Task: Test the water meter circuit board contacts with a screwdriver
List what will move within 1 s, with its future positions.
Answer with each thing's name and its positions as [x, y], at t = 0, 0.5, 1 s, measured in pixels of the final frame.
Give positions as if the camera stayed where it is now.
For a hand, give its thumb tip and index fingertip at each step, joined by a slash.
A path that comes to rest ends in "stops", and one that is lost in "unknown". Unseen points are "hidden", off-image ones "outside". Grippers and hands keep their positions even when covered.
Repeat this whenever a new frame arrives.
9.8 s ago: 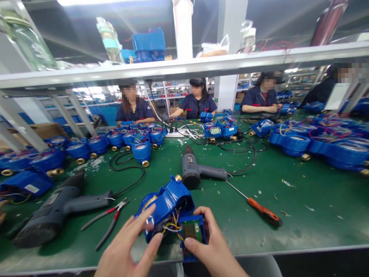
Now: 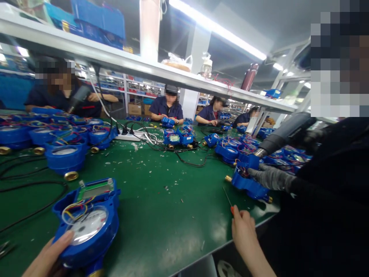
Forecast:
orange-handled screwdriver: [233, 209] [187, 196] [201, 232]
right hand: [237, 216]/[231, 205] [193, 205]/[184, 193] [206, 223]/[197, 233]

